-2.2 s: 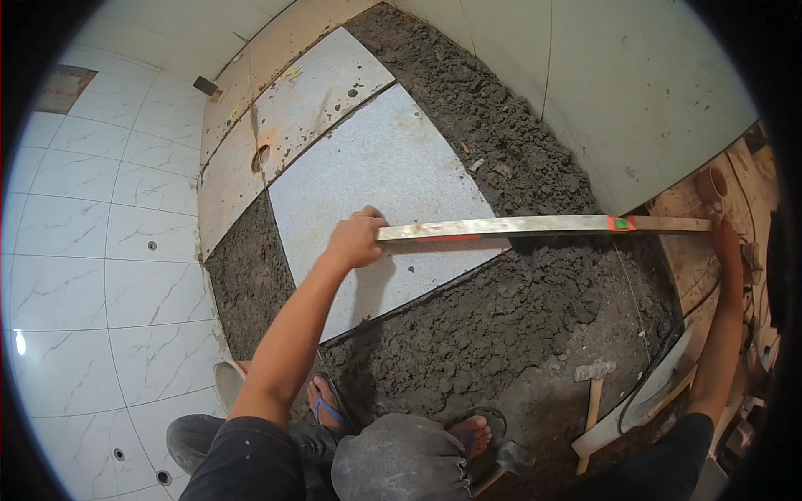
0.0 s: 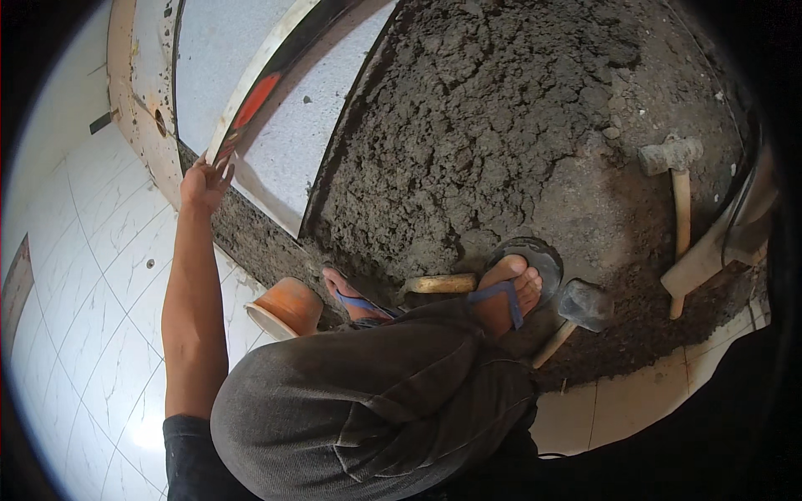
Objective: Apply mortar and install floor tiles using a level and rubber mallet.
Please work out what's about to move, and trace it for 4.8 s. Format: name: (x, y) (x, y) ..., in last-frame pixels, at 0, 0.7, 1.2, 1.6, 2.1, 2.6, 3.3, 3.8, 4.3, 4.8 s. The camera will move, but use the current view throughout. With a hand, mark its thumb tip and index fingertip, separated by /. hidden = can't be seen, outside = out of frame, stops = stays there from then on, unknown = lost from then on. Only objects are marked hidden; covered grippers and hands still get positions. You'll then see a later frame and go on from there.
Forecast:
long metal spirit level: (276, 63) outside hidden hidden hidden hidden hidden hidden hidden hidden
rubber mallet with wooden handle: (574, 316) (574, 316) (574, 316) (587, 305) (568, 285) (506, 227) (172, 76) (171, 73) (168, 64) (131, 42)
left hand: (215, 163)/(218, 146) (307, 184)/(329, 184) (582, 224)/(599, 146) (628, 302)/(670, 219) (556, 227)/(590, 207) (279, 162)/(276, 121) (270, 118)/(225, 92) (271, 116)/(226, 92) unknown

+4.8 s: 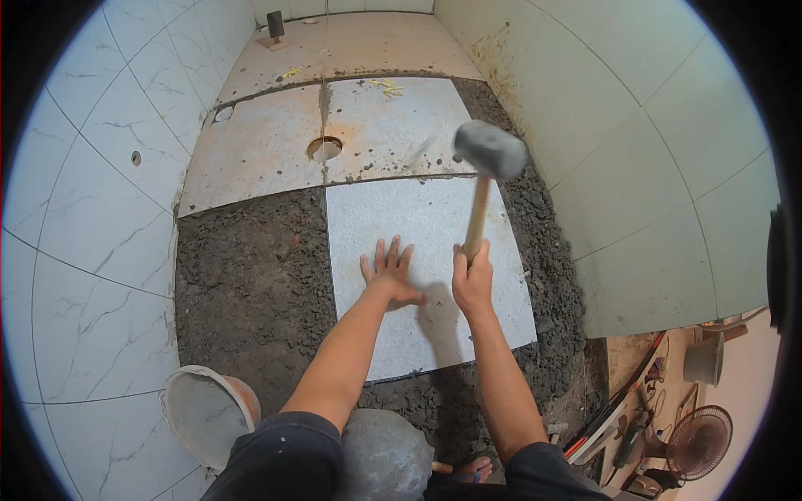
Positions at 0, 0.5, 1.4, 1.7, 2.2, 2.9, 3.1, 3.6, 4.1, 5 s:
rubber mallet with wooden handle: (485, 175) (451, 184) (488, 275) (480, 282) stops
mortar trowel: (440, 467) (440, 467) (440, 467) (440, 467) (440, 467) (407, 472) (414, 466) (313, 300) (276, 175) (291, 390)
left hand: (425, 306)/(407, 247) (427, 305)/(408, 246) (373, 282)/(388, 257) (369, 337)/(379, 315) (281, 422)/(280, 432) (300, 487)/(296, 473) (302, 430)/(297, 413) (301, 411)/(291, 391) (294, 412)/(282, 394) (295, 408)/(294, 402)
right hand: (452, 261)/(463, 262) (443, 248)/(454, 248) (485, 353)/(499, 335) (513, 460)/(519, 451) (512, 451)/(515, 441) (422, 470)/(428, 450) (435, 469)/(437, 450) (346, 314)/(369, 298) (301, 197)/(309, 191) (321, 418)/(322, 408)

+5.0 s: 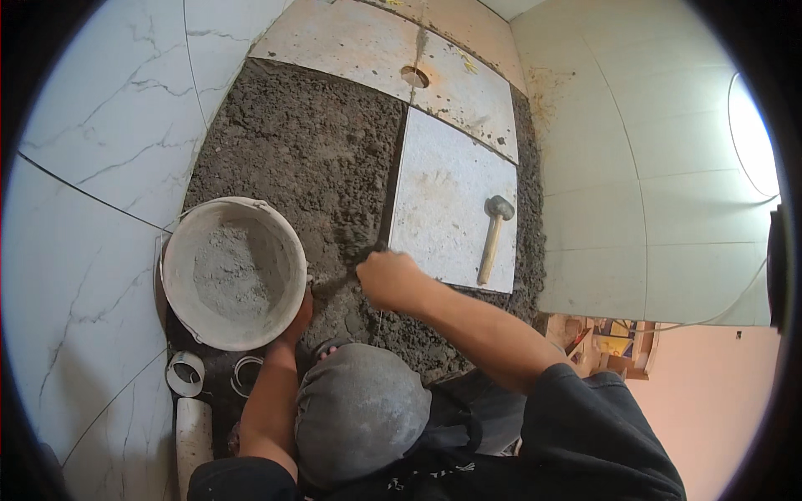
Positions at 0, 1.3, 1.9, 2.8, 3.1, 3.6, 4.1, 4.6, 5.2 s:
mortar trowel: (373, 253) (405, 116) (381, 125) (378, 219) (346, 236) (336, 247) (427, 282) (419, 289) (492, 306)
left hand: (306, 291)/(309, 284) (309, 291)/(311, 280) (308, 292)/(311, 283) (302, 285)/(307, 273) (311, 292)/(288, 258) stops
right hand: (380, 292)/(377, 284) (384, 146)/(408, 123) (356, 157)/(381, 125) (377, 277)/(391, 234) (348, 300)/(363, 256) (341, 304)/(354, 263) (456, 308)/(458, 295) (448, 322)/(439, 294) (518, 330)/(510, 312)

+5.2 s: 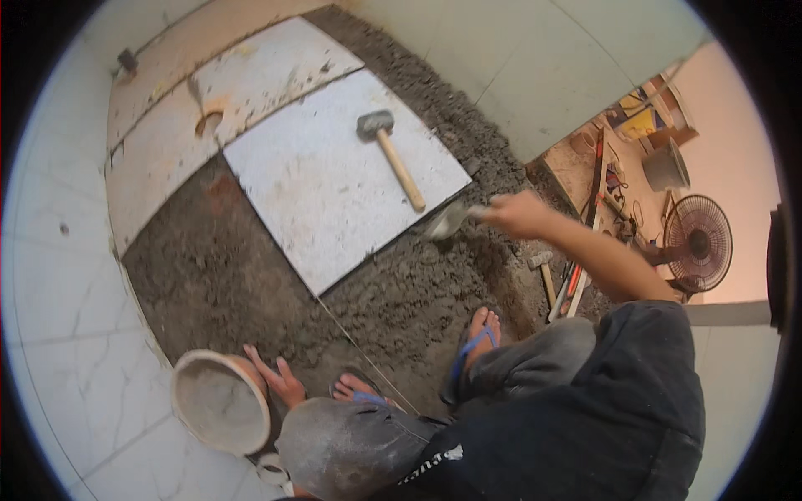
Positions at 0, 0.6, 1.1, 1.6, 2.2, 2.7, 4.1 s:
rubber mallet with wooden handle: (387, 148) (387, 148) (387, 148) (387, 148) (387, 148) (387, 148) (412, 105)
mortar trowel: (451, 220) (496, 123) (400, 57) (425, 92) (518, 192) (457, 213) (541, 219)
left hand: (278, 360)/(251, 348) (318, 243)/(305, 210) (357, 216)/(316, 171) (351, 216)/(315, 171) (353, 228)/(331, 195) (369, 264)/(350, 213) (367, 260)/(351, 207)
right hand: (503, 218)/(476, 208) (506, 154)/(506, 148) (417, 80)/(414, 69) (451, 111)/(441, 103) (540, 225)/(533, 210) (483, 223)/(476, 211) (449, 158)/(447, 163)

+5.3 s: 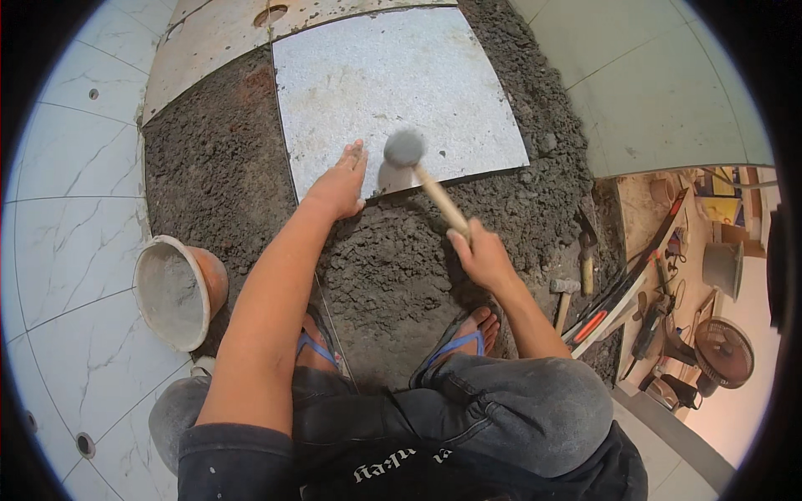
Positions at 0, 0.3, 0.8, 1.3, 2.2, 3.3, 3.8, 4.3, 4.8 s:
rubber mallet with wooden handle: (420, 173) (484, 177) (421, 141) (490, 161) (467, 160) (524, 133) (550, 147) (646, 174) (473, 100)
left hand: (355, 204)/(363, 151) (354, 199)/(363, 151) (355, 205)/(361, 153) (358, 200)/(363, 150) (397, 194)/(399, 151) unknown
right hand: (454, 231)/(468, 236) (462, 222)/(470, 216) (451, 227)/(466, 227) (459, 225)/(473, 222) (495, 219)/(506, 223) (517, 217)/(528, 221) (525, 212)/(534, 222) (559, 172)/(553, 173) (500, 168)/(514, 171)

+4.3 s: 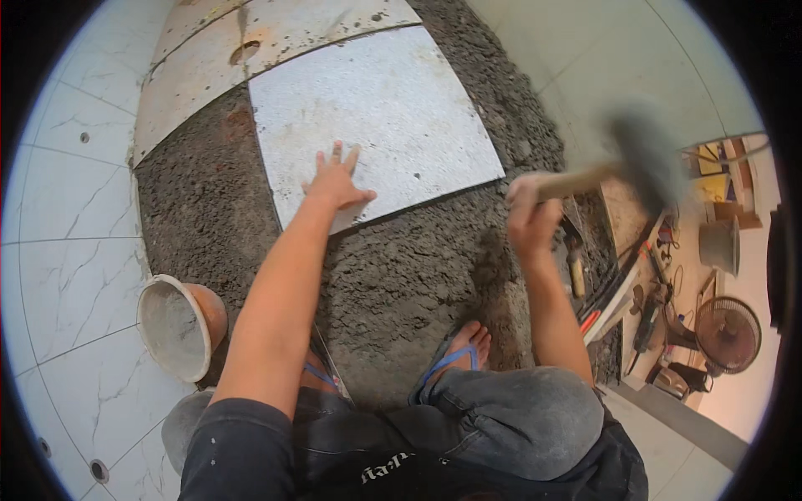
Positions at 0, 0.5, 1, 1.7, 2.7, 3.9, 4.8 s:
rubber mallet with wooden handle: (617, 169) (442, 119) (484, 20) outside (339, 40) outside (344, 22)
right hand: (527, 181)/(522, 183) (475, 183)/(489, 184) (477, 115)/(488, 118) (463, 44)/(473, 48) (372, 111)/(388, 108) (351, 100)/(362, 99) (351, 118)/(365, 116)

